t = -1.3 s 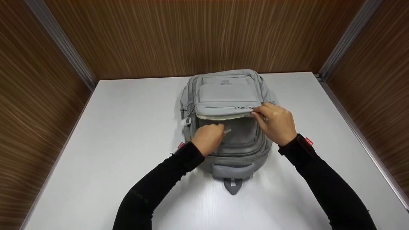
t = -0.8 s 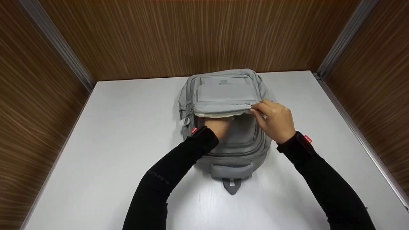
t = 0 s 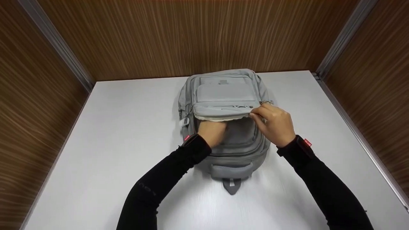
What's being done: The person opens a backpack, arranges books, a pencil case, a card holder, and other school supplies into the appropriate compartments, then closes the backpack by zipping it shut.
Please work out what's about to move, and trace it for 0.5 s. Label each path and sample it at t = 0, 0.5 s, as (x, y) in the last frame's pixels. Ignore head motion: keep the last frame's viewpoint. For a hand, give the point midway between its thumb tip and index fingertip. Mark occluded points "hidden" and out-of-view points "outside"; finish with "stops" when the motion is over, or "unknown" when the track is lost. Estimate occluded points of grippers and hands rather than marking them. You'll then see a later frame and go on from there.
left hand: (229, 125) (199, 131)
right hand: (255, 113) (253, 125)

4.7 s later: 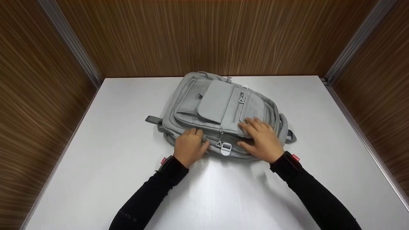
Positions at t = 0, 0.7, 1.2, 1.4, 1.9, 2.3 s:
left hand: (209, 138) (219, 123) stops
right hand: (243, 132) (221, 144) (224, 143) (225, 143) (234, 140) (246, 140)

